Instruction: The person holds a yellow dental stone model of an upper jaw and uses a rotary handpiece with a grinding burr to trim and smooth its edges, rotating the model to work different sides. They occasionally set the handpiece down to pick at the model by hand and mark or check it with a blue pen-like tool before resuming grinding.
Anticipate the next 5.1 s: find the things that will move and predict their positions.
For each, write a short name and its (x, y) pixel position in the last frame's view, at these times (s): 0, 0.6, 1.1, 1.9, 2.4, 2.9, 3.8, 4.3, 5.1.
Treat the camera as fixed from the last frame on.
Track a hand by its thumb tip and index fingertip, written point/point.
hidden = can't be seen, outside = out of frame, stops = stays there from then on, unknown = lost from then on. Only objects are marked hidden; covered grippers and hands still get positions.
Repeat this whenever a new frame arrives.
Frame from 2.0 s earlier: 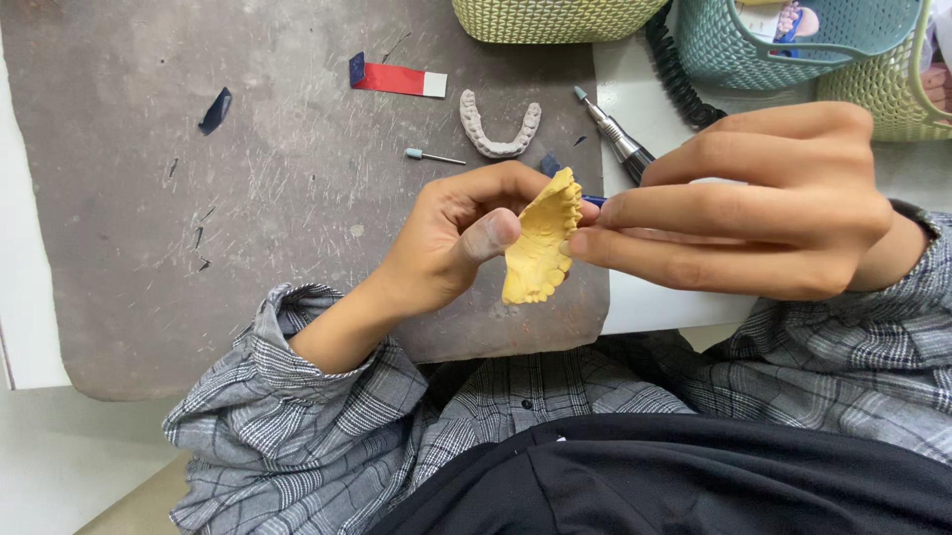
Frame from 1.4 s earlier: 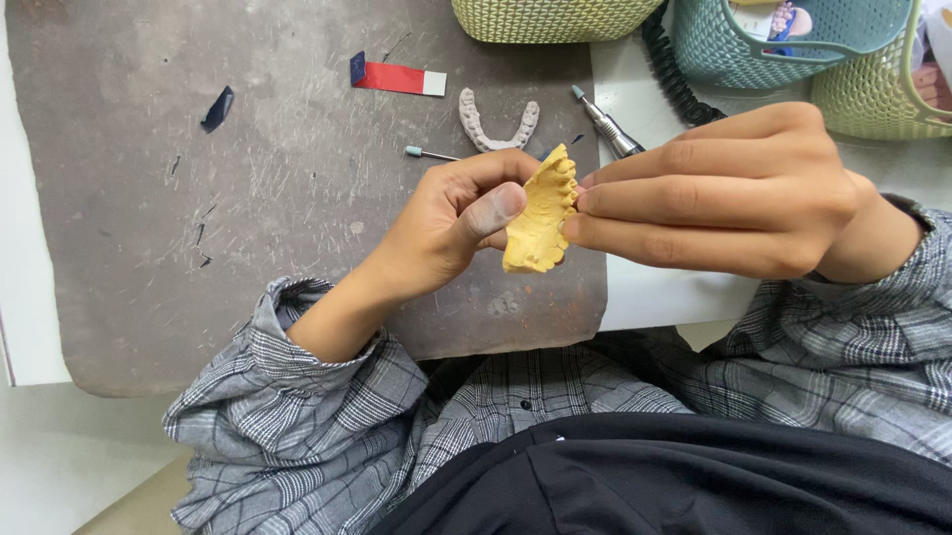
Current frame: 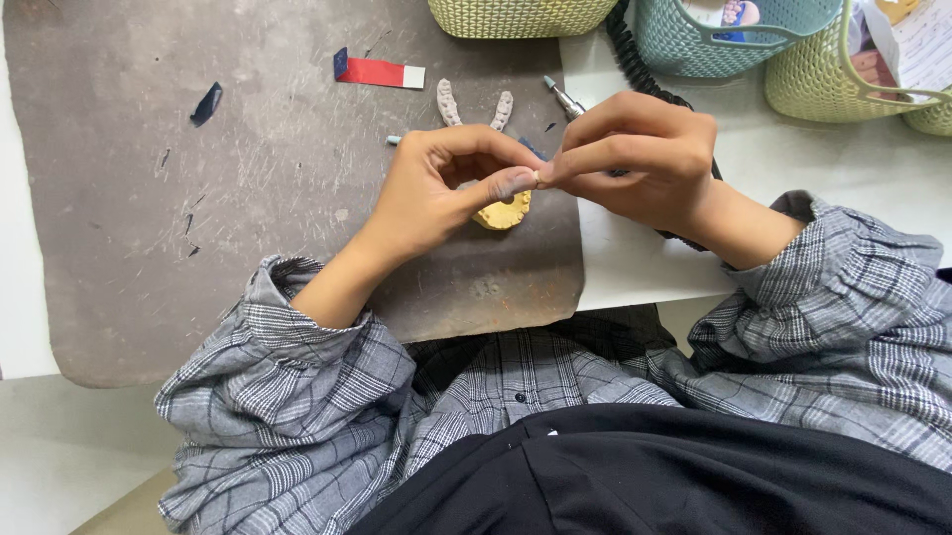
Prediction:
black rotary handpiece: (574, 108) (574, 108) (615, 147) (556, 119) (637, 102) (725, 156) (681, 222) (673, 224) (669, 224)
small ivory tooth crown: (537, 177) (529, 167) (499, 123) (510, 130) (513, 183) (524, 160) (524, 156) (524, 153) (524, 143)
left hand: (525, 179)/(534, 167) (519, 174)/(524, 160) (495, 135)/(498, 118) (509, 140)/(517, 128) (517, 174)/(519, 180) (518, 165)/(530, 161) (515, 165)/(532, 167) (518, 163)/(535, 166) (514, 154)/(536, 160)
right hand: (544, 172)/(553, 165) (542, 161)/(536, 147) (599, 176)/(618, 126) (542, 229)/(535, 212) (646, 89)/(578, 106) (609, 176)/(612, 145) (580, 198)/(584, 184) (578, 199)/(573, 191) (568, 193)/(565, 185)

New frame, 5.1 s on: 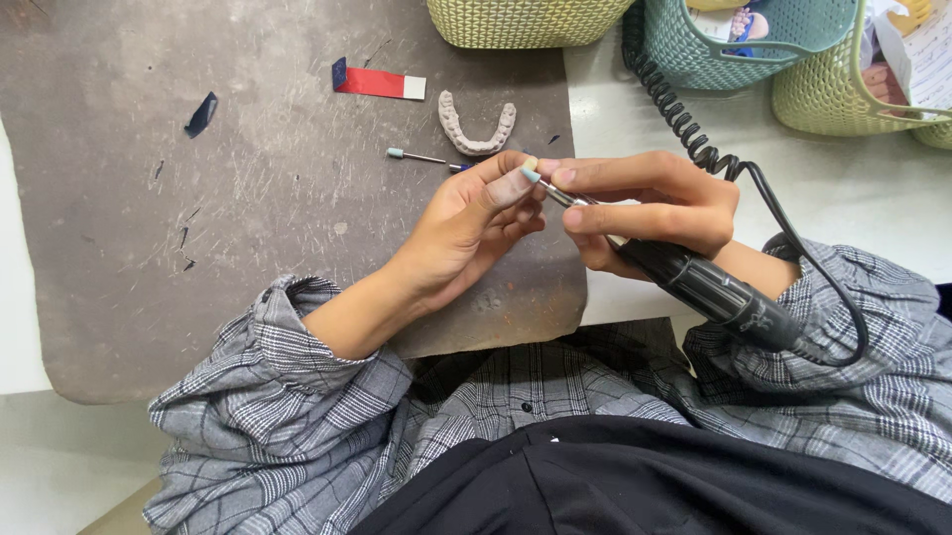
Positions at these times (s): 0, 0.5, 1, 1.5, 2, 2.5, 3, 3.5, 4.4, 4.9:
black rotary handpiece: (681, 270) (685, 266) (689, 262) (689, 264) (685, 266) (703, 250) (695, 272) (705, 261) (696, 269) (692, 267)
small ivory tooth crown: (530, 165) (531, 165) (531, 165) (532, 168) (532, 168) (531, 181) stops
right hand: (574, 217)/(572, 213) (578, 218)/(579, 211) (582, 218)/(584, 206) (579, 221)/(583, 210) (575, 219)/(579, 214) (584, 221)/(601, 204) (588, 223)/(598, 220) (583, 225)/(597, 215) (584, 226)/(595, 221) (582, 227)/(591, 220)

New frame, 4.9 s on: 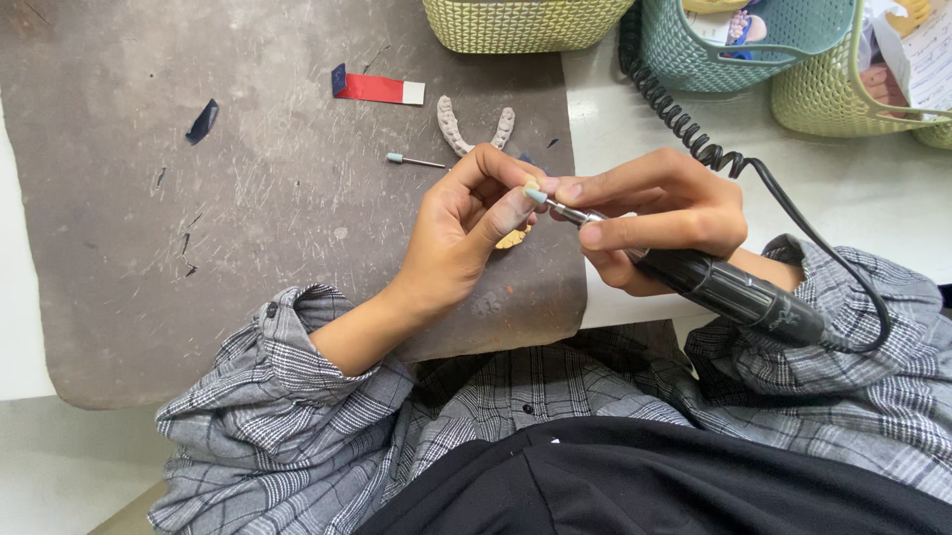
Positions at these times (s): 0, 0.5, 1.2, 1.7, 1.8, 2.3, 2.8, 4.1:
yellow dental stone model: (512, 238) hidden hidden (513, 220) (516, 213) (528, 198) (545, 193) (573, 186)
black rotary handpiece: (693, 273) (715, 231) (691, 221) (653, 222) (652, 219) (674, 202) (704, 204) (717, 210)
small ivory tooth crown: (531, 184) (535, 195) hidden hidden hidden hidden (556, 188) (564, 213)
left hand: (522, 198)/(525, 190) (528, 203)/(539, 203) (537, 219)/(552, 221) (517, 258)/(509, 207) (523, 244)/(513, 203) (531, 218)/(530, 180) (521, 208)/(518, 173) (543, 207)/(539, 183)
right hand: (583, 234)/(593, 228) (605, 216)/(621, 174) (572, 223)/(612, 201) (555, 201)/(578, 194) (557, 200)/(579, 194) (565, 202)/(601, 182) (577, 217)/(635, 172) (590, 213)/(655, 170)

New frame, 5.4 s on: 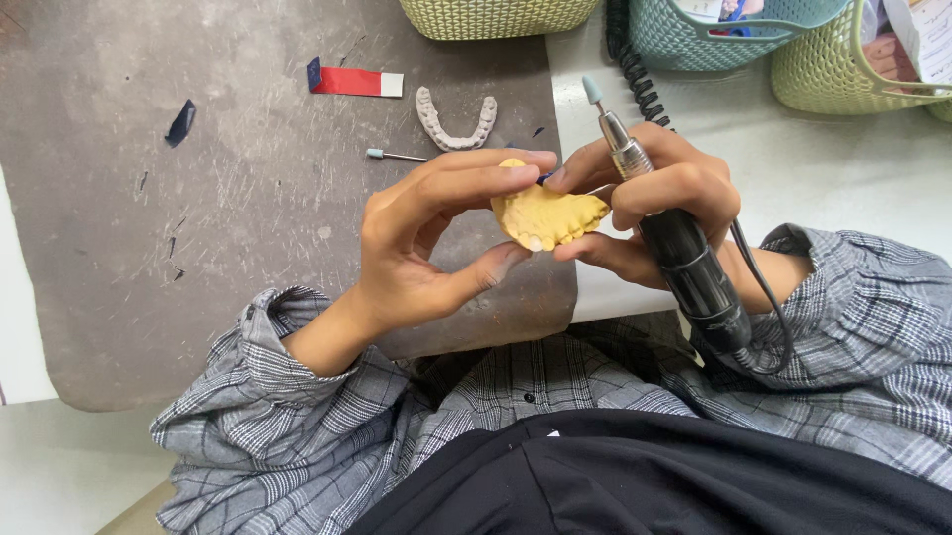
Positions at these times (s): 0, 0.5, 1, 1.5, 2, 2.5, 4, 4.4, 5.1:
yellow dental stone model: (547, 213) (532, 226) (534, 242) (523, 242) (528, 247) (522, 265) (507, 227) (505, 227) (528, 230)
black rotary handpiece: (675, 238) (688, 216) (688, 213) (678, 216) (676, 196) (677, 203) (661, 240) (659, 250) (694, 199)
small ivory tooth crown: (534, 244) (553, 241) (555, 247) (548, 249) (549, 237) (545, 252) hidden hidden hidden
left hand: (526, 254)/(520, 181) (521, 278)/(527, 274) (539, 281)/(534, 300) (534, 275)/(531, 283) (530, 264)/(544, 264) (522, 273)/(538, 281) (512, 221)/(503, 194) (514, 226)/(499, 201) (542, 247)/(519, 180)
right hand: (563, 255)/(616, 198) (575, 232)/(611, 189) (573, 237)/(612, 197) (564, 243)/(598, 208) (573, 233)/(600, 204) (566, 250)/(596, 214) (541, 248)/(579, 210) (536, 257)/(577, 223) (576, 215)/(605, 192)

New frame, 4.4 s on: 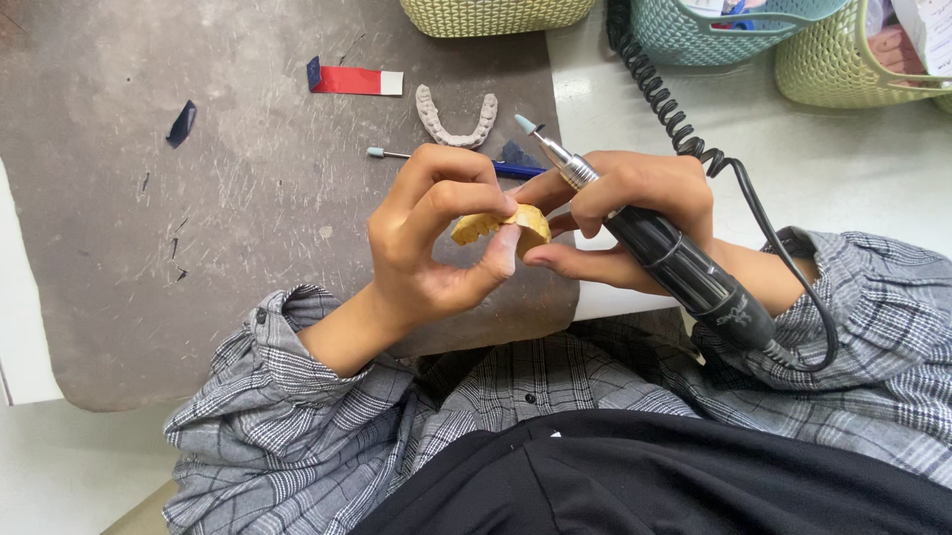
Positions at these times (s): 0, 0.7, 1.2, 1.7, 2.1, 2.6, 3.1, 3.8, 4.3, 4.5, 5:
yellow dental stone model: (506, 226) (529, 229) (514, 205) (503, 217) (494, 238) stops
black rotary handpiece: (660, 248) (695, 197) (713, 172) (757, 214) (733, 239) (728, 240) (725, 240) (728, 240) (727, 240) (726, 239) (730, 230)
small ivory tooth crown: hidden hidden (529, 176) (525, 201) (519, 240) (517, 247) hidden hidden hidden hidden hidden
left hand: (515, 225)/(500, 200) (544, 246)/(520, 179) (512, 231)/(517, 169) (474, 201)/(516, 190) (478, 204)/(520, 226) stops
right hand: (537, 256)/(578, 222) (577, 214)/(606, 190) (644, 141)/(591, 120) (601, 220)/(617, 190) (575, 254)/(590, 236) (565, 263)/(585, 236) (564, 266)/(579, 238) (563, 263)/(584, 241) (564, 263)/(581, 238) (564, 262)/(581, 239) (567, 254)/(586, 234)

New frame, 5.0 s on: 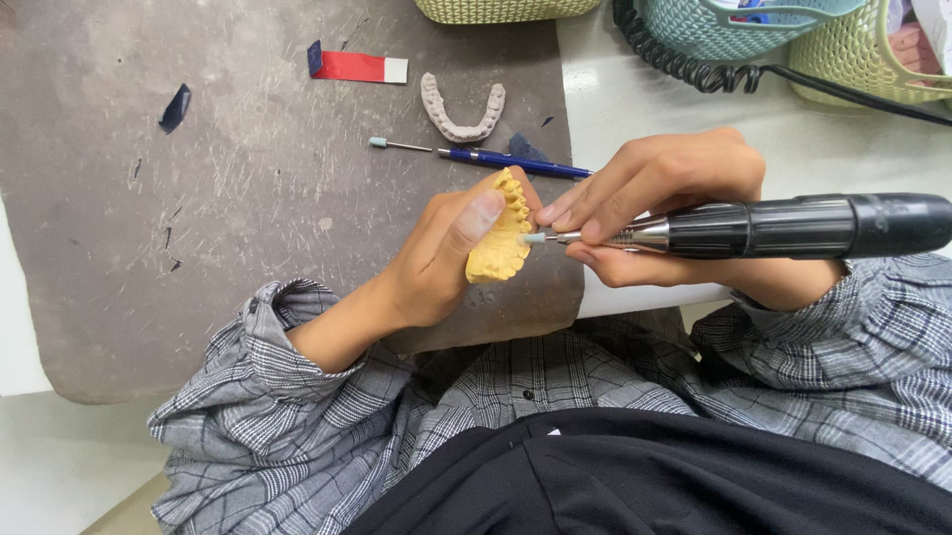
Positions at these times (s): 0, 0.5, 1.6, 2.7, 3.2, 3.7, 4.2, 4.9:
yellow dental stone model: (501, 230) (502, 233) (514, 239) stops
black rotary handpiece: (744, 230) (741, 240) (767, 198) (705, 242) (702, 241) (716, 229) (714, 235) (708, 237)
small ivory tooth crown: hidden hidden (541, 228) (532, 239) (533, 235) (532, 235) (528, 244) (526, 250)
left hand: (488, 193)/(532, 223) (490, 200)/(531, 223) (513, 223)/(541, 203) (531, 248)/(533, 207) (526, 242)/(530, 206) (526, 247)/(524, 205) (532, 253)/(521, 212) (530, 256)/(517, 215)
right hand: (574, 250)/(595, 231) (572, 261)/(591, 237) (659, 199)/(638, 170) (563, 271)/(596, 202) (565, 269)/(590, 207) (574, 252)/(601, 196) stops

